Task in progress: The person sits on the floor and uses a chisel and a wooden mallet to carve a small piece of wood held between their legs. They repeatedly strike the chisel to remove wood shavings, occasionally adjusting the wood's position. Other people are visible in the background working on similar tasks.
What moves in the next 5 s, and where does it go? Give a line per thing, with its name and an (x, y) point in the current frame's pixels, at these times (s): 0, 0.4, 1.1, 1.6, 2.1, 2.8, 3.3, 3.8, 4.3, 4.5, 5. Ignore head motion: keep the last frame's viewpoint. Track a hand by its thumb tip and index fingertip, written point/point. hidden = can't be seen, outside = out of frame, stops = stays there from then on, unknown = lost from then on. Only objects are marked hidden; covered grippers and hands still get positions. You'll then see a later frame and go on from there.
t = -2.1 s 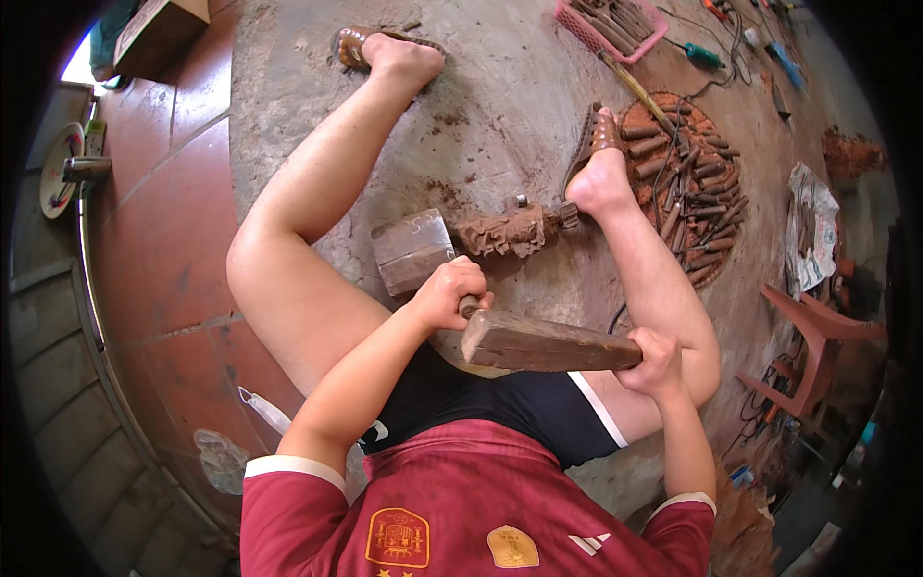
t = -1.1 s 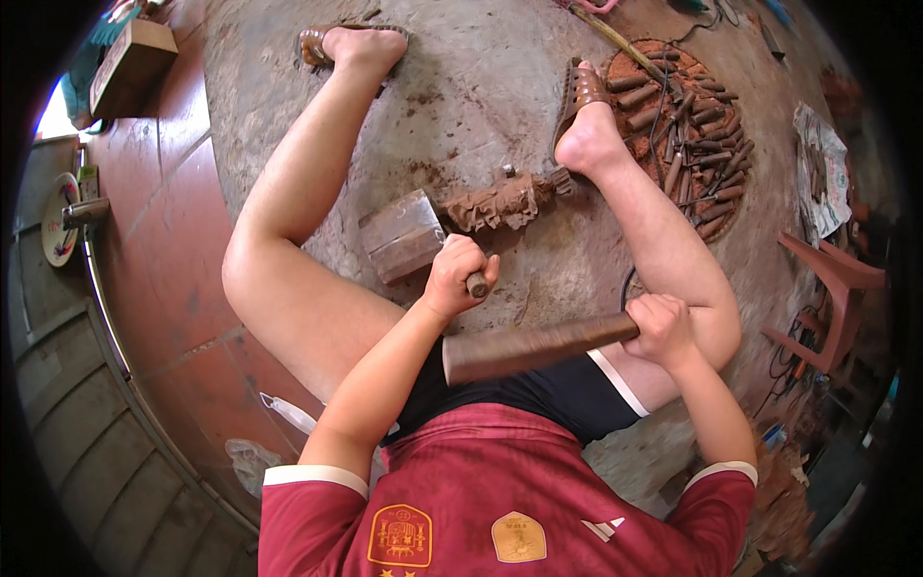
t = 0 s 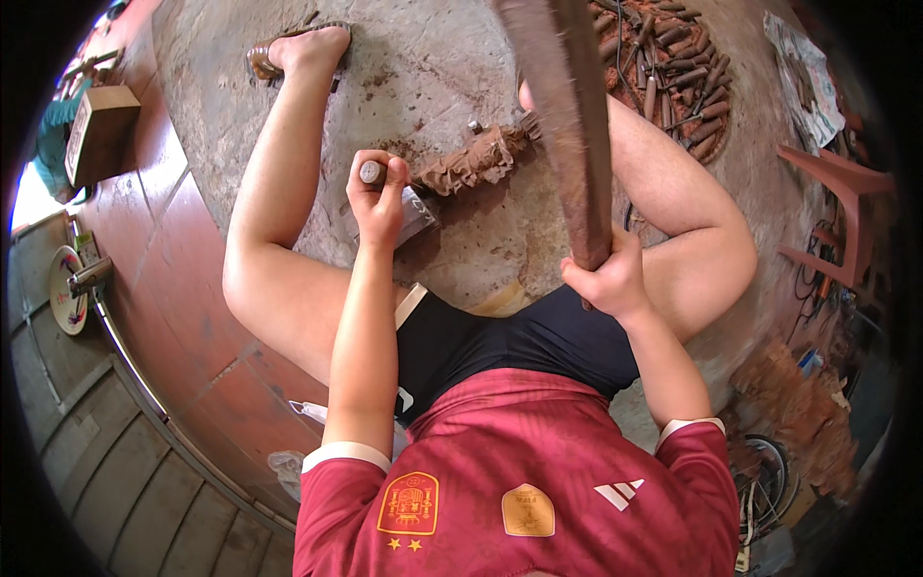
long wooden mallet: (570, 115) (516, 127) (450, 155) (455, 156) (454, 130) (428, 124) (434, 124) (463, 152) (469, 122) (518, 135) (544, 165)
wooden-handled chisel: (378, 176) (380, 164) (385, 154) (384, 144) (394, 136) (395, 135) (396, 135) (404, 143) (407, 144) (389, 159) (366, 163)
left hand: (399, 159)/(394, 163) (399, 153)/(392, 148) (402, 145)/(395, 140) (399, 136)/(399, 121) (407, 127)/(410, 124) (407, 135)/(410, 118) (413, 129)/(417, 117) (418, 131)/(422, 119) (422, 133)/(423, 129) (413, 139)/(407, 162) (378, 149)/(378, 159)
right hand: (568, 260)/(578, 245) (540, 274)/(546, 251) (511, 258)/(527, 229) (491, 199)/(461, 139) (485, 177)/(451, 119) (459, 182)/(425, 111) (470, 183)/(441, 114) (492, 213)/(463, 143) (519, 223)/(521, 120) (548, 231)/(576, 133) (569, 258)/(600, 173)

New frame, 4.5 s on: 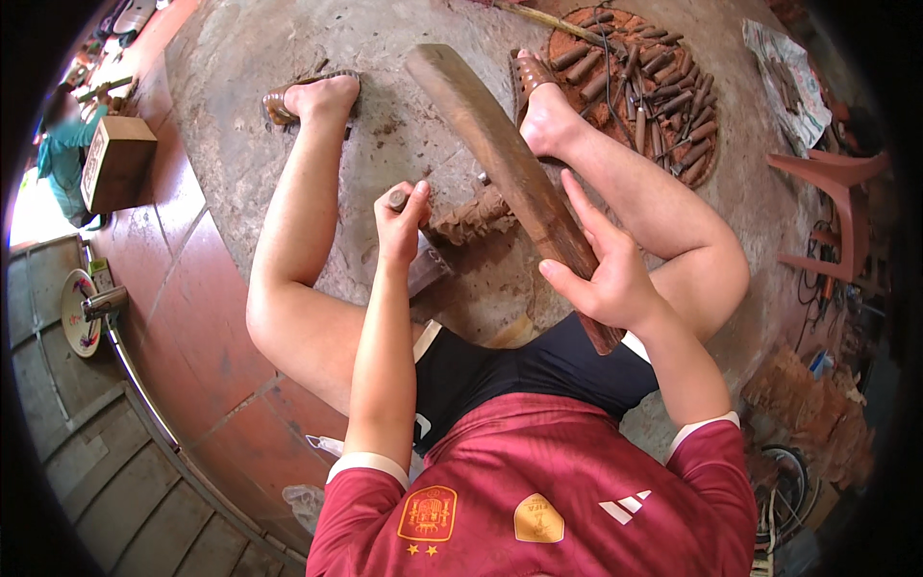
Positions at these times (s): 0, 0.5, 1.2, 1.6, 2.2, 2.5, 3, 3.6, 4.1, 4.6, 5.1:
long wooden mallet: (516, 180) (541, 205) (539, 214) (530, 219) (500, 234) (484, 239) (456, 206) (450, 224) (438, 226) (525, 193) (503, 217)
wooden-handled chisel: (401, 205) (381, 209) (418, 200) (423, 198) (428, 211) hidden hidden hidden hidden (406, 220) (420, 212)
left hand: (423, 185)/(418, 207) (392, 196)/(392, 206) (441, 191)/(432, 191) (444, 194)/(433, 193) (447, 205)/(445, 191) (436, 212)/(438, 198) (423, 216)/(423, 201) (429, 214)/(422, 194) (433, 215)/(427, 199) (432, 215)/(420, 215) (449, 194)/(434, 221)
right hand: (548, 265)/(567, 174) (568, 288)/(592, 208) (562, 297)/(588, 216) (557, 300)/(568, 227) (539, 309)/(530, 240) (534, 315)/(515, 257) (510, 322)/(497, 261) (507, 311)/(487, 238) (522, 314)/(503, 255) (565, 294)/(566, 225) (555, 311)/(555, 231)

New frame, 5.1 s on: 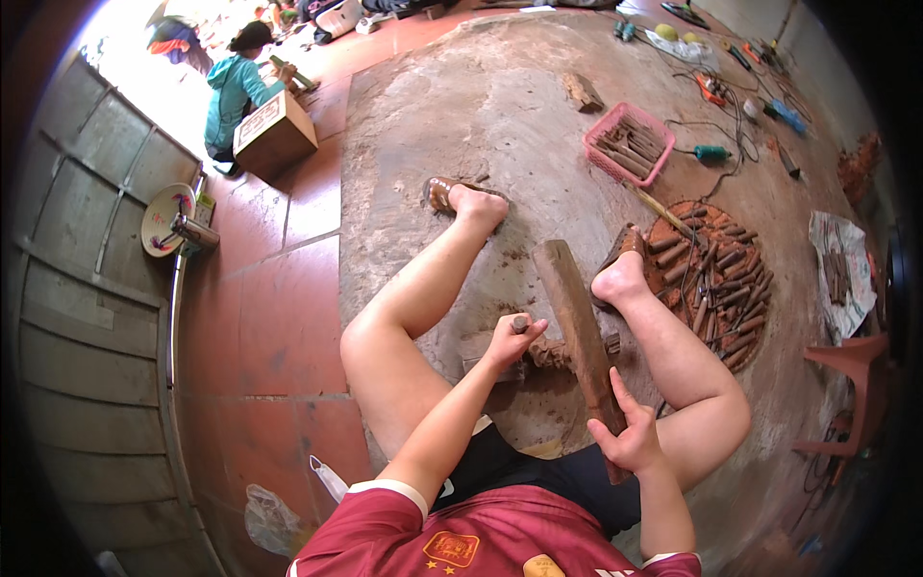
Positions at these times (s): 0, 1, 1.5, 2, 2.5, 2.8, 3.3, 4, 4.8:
long wooden mallet: (584, 346) (595, 341) (548, 330) (552, 336) (546, 298) (547, 310) (555, 289) (558, 302) (585, 312)
wooden-handled chisel: (518, 327) (515, 325) (516, 344) (516, 362) (513, 318) (514, 319) (520, 319) stops
left hand: (545, 323)/(525, 338) (536, 315)/(524, 329) (536, 321)/(537, 314) (532, 316)/(535, 313) (532, 310)/(534, 309) (533, 306)/(535, 307) (538, 306)/(536, 309) stops
right hand: (595, 426)/(615, 367) (594, 420)/(613, 366) (572, 396)/(565, 344) (575, 385)/(568, 335) (569, 369)/(562, 317) (570, 374)/(563, 323) (573, 357)/(571, 307) (570, 354)/(569, 305) (589, 355)/(590, 306)

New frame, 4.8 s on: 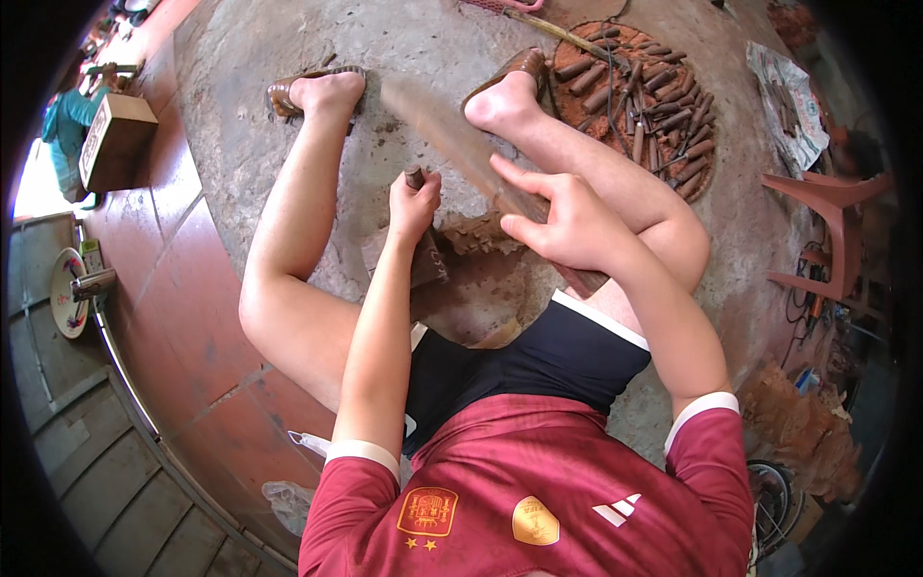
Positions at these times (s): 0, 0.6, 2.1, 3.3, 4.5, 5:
long wooden mallet: (490, 173) (576, 204) (503, 237) (550, 243) (551, 232) (540, 231)
wooden-handled chisel: (420, 195) (418, 196) (419, 202) (388, 233) (420, 214) (412, 218)
left hand: (438, 170)/(430, 184) (422, 174)/(425, 180) (435, 188)/(428, 194) (403, 213)/(402, 217) (444, 210)/(436, 209) (436, 209)/(431, 206)
right hand: (514, 228)/(496, 163) (597, 272)/(596, 212) (528, 306)/(525, 242) (554, 305)/(578, 248) (549, 276)/(573, 232) (542, 280)/(563, 234)

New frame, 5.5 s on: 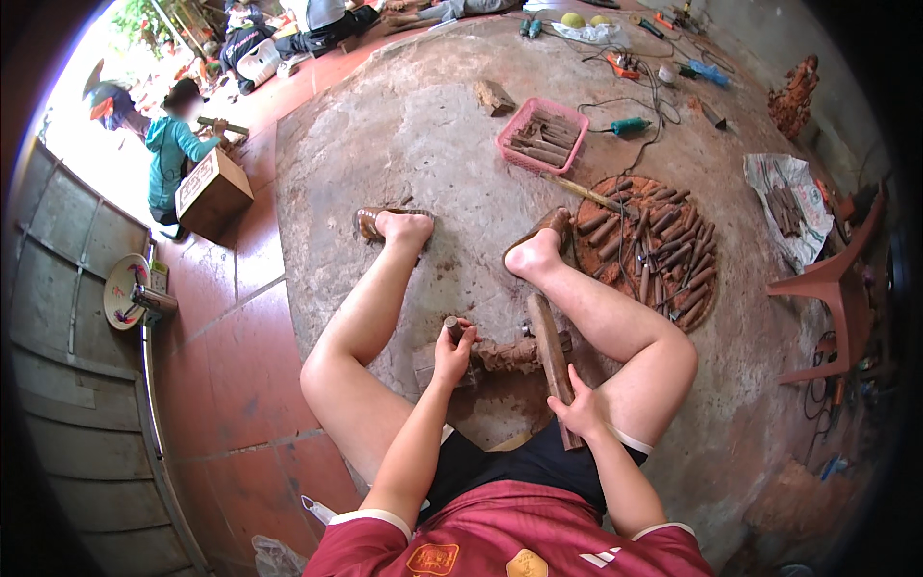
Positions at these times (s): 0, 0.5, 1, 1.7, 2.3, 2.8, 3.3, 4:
long wooden mallet: (555, 368) (552, 372) (524, 388) (502, 402) (510, 381) (518, 370) (528, 367) (572, 335)
wooden-handled chisel: (456, 332) (477, 342) (479, 347) (470, 352) (470, 357) (476, 350) (470, 345) (438, 337)
left hand: (472, 328)/(469, 324) (491, 340)/(485, 337) (494, 348)/(487, 344) (485, 351)/(478, 345) (488, 353)/(481, 347) (492, 349)/(488, 341) (486, 344)/(483, 338) (448, 326)/(448, 327)
right hand: (551, 401)/(574, 365) (545, 399)/(571, 362) (530, 421)/(553, 374) (513, 442)/(533, 389) (516, 425)/(533, 381) (525, 418)/(541, 375) (534, 410)/(551, 365) (576, 392)/(602, 348)

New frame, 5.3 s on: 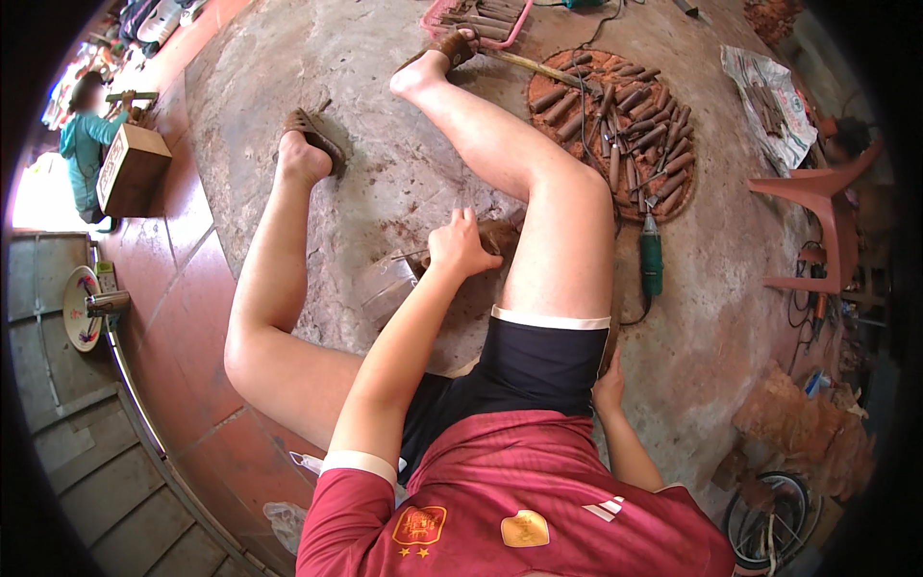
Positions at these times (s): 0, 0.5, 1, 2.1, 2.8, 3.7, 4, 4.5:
long wooden mallet: (610, 349) (610, 348) hidden (605, 350) (605, 350) (612, 351) (630, 297) (431, 217)
wooden-handled chisel: (427, 255) (412, 255) (322, 254) (340, 275) (358, 266) (363, 262) (371, 259) (377, 256)
wood carving with block base: (444, 263) (447, 246) (428, 261) (430, 258) (410, 268) stops
left hand: (497, 260)/(464, 219) (479, 241)/(444, 205) (299, 232)/(314, 226) (323, 254)/(341, 254) (369, 242)/(378, 243) (372, 243)/(384, 247) (381, 244)/(389, 248) (395, 242)/(397, 247)
right hand: (592, 369)/(622, 345) (594, 368)/(616, 349) (496, 274)/(509, 256) (458, 227)/(486, 229) (626, 327)/(652, 309) (610, 372)/(611, 364) (632, 358)/(633, 347) (477, 294)/(482, 277)

